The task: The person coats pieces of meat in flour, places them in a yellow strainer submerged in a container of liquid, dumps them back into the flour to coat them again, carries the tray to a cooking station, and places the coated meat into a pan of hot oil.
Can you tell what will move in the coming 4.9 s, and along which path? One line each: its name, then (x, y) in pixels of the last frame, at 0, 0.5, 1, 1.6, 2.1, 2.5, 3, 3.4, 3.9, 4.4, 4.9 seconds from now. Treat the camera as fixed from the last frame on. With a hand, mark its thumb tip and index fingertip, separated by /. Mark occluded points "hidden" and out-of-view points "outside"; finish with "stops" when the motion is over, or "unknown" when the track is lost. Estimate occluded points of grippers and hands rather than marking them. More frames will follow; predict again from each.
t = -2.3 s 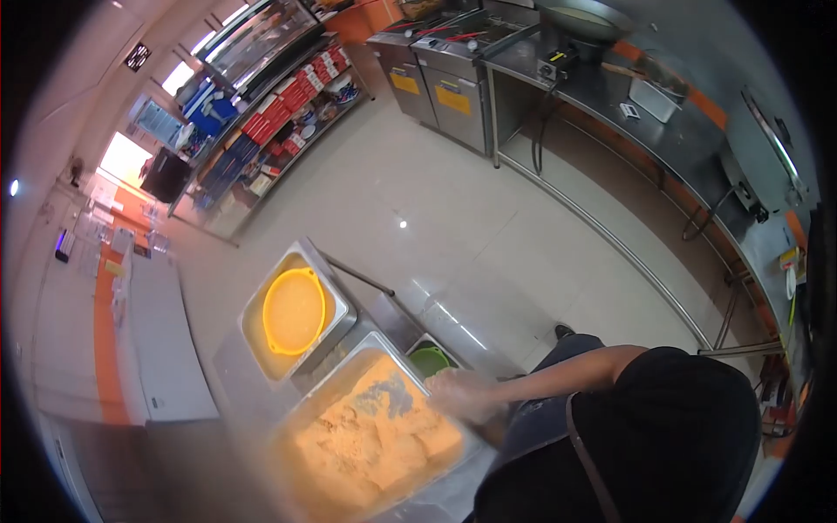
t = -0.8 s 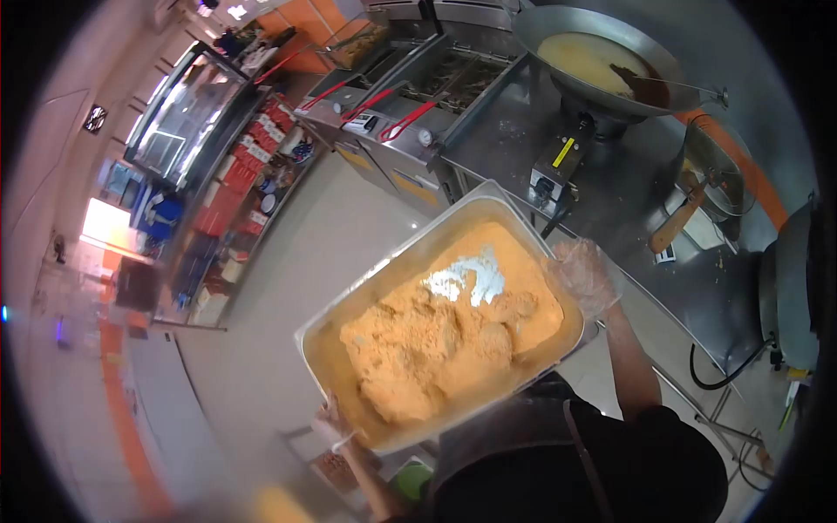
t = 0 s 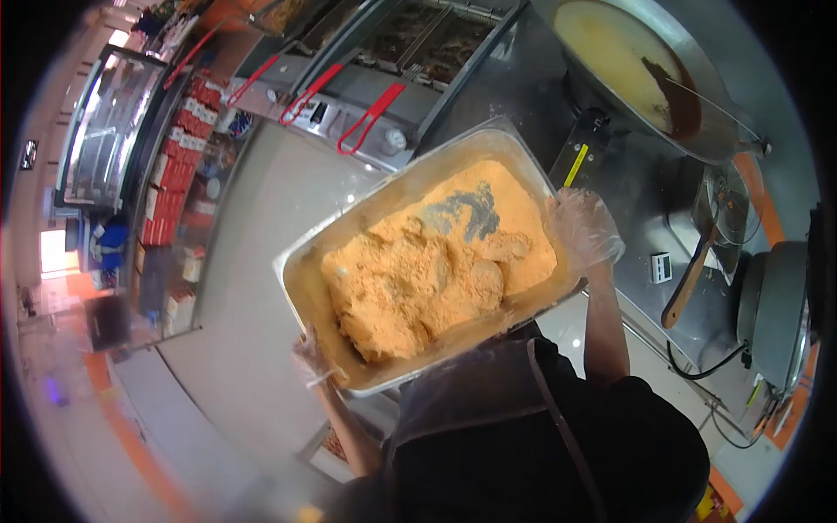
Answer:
metal tray of flour: (429, 261) (420, 262) (413, 280) (419, 269) (418, 265) (429, 262) (431, 257) (420, 268) (405, 276) (397, 278) (423, 267)
flour-coated meat piece: (505, 246) (502, 241) (495, 230) (490, 221) (486, 207) (649, 71) (648, 70) (652, 80) stops
flour-coated meat piece: hidden hidden hidden hidden hidden hidden hidden hidden (428, 218) (419, 213) (457, 207)
right hand: (555, 200)/(567, 207) (494, 219)/(488, 213) (495, 238)/(479, 222) (489, 234)/(489, 221) (488, 231)/(500, 200) (667, 79)/(684, 55) (666, 48)/(676, 49) (651, 25)/(653, 18) (423, 218)/(424, 211) (418, 212)/(411, 206) (472, 199)/(464, 176)

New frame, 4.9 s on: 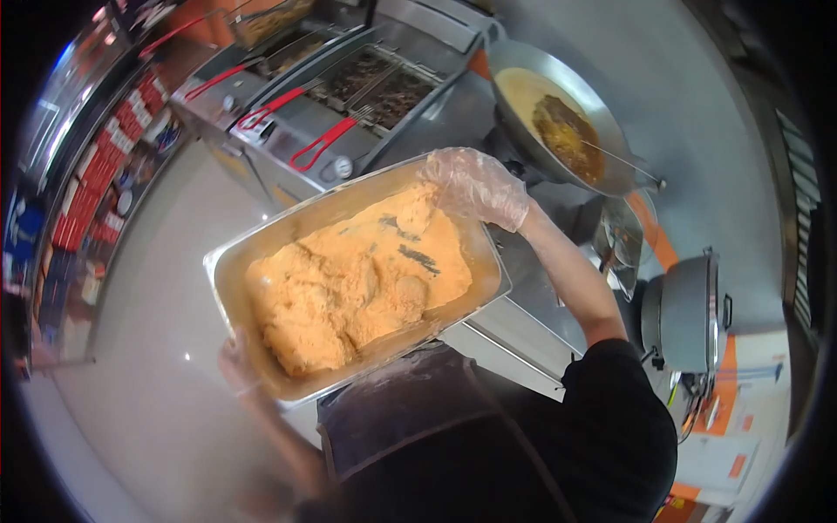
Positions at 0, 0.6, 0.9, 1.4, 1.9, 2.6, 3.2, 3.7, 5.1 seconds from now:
metal tray of flour: (356, 281) (358, 275) (357, 275) (331, 289) (319, 306) (324, 293) (358, 278) (361, 274) (317, 309)
flour-coated meat piece: (418, 204) (548, 106) (532, 105) hidden hidden hidden hidden hidden hidden
flour-coated meat piece: hidden hidden hidden (298, 264) (272, 285) (308, 251) (580, 128) (541, 105) hidden
right hand: (438, 194)/(436, 174) (570, 92)/(568, 87) (543, 76)/(543, 71) (299, 260)/(297, 252) (272, 275)/(277, 270) (324, 244)/(318, 233) (614, 110)/(612, 94) (557, 78)/(555, 78) (293, 304)/(273, 293)

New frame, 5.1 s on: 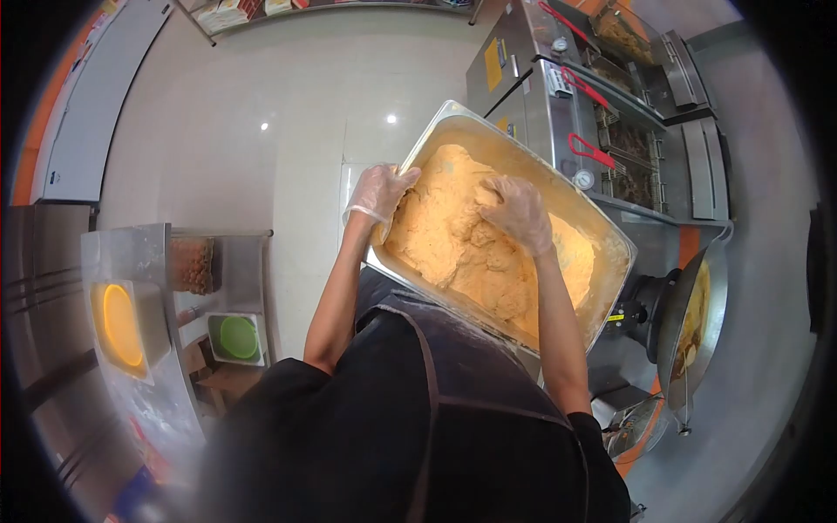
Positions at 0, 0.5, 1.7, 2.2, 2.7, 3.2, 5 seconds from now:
metal tray of flour: (494, 235) (512, 236) (519, 252) (504, 241) (500, 239) (493, 239) (500, 246)
flour-coated meat piece: (485, 196) (560, 218) (681, 362) hidden hidden hidden hidden
left hand: (418, 171)/(400, 187) (421, 173)/(405, 180) (420, 170)/(408, 182) (420, 172)/(397, 188) (418, 173)/(401, 186) (419, 172)/(400, 186) (394, 187)/(388, 174)
right hand: (484, 210)/(484, 187) (557, 234)/(572, 211) (702, 372)/(701, 374) (598, 253)/(601, 237) (425, 194)/(430, 186) (439, 186)/(444, 176) (752, 246)/(757, 239)

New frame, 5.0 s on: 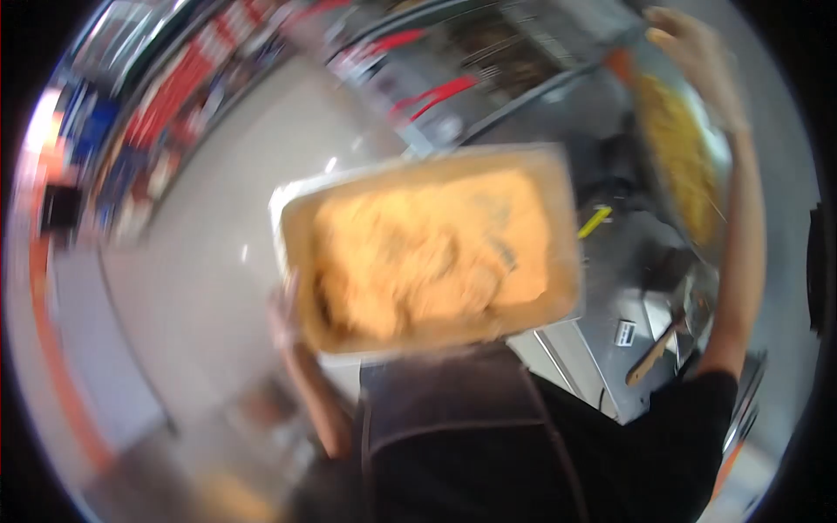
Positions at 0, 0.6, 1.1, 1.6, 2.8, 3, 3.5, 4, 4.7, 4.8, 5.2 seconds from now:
metal tray of flour: (426, 252) (384, 279) (377, 285) (406, 260) (430, 248) (415, 267) (405, 266) (397, 268) (431, 254) stops
flour-coated meat piece: hidden (331, 299) (326, 306) (357, 270) hidden hidden hidden hidden hidden hidden hidden
flour-coated meat piece: hidden hidden hidden hidden (434, 258) (434, 258) (403, 254) (423, 215) (687, 155) (706, 153) (671, 159)
left hand: (301, 291)/(293, 282) (293, 288)/(300, 300) (292, 288)/(301, 300) (297, 287)/(300, 296) (295, 291)/(289, 278) (296, 283)/(299, 296) (296, 284)/(302, 297) (294, 285)/(300, 299) (294, 281)/(297, 293) stops
right hand: (656, 28)/(656, 13) (332, 299)/(333, 289) (334, 300)/(325, 292) (384, 277)/(369, 253) (717, 178)/(721, 168) (493, 249)/(495, 230) (385, 256)/(386, 254) (419, 230)/(413, 214) (734, 174)/(734, 151) (746, 164)/(745, 149) (707, 159)/(711, 156)

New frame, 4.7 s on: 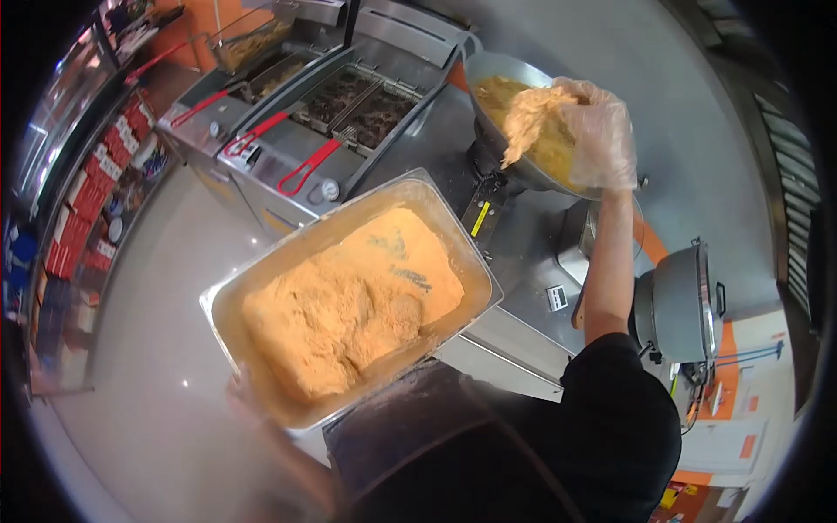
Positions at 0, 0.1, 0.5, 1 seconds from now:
metal tray of flour: (351, 301) (350, 302) (350, 301) (336, 313)
flour-coated meat piece: (528, 120) (547, 111) (527, 135) hidden
right hand: (560, 107)/(555, 91) (574, 96)/(571, 86) (553, 116)/(557, 113) (330, 299)/(320, 287)

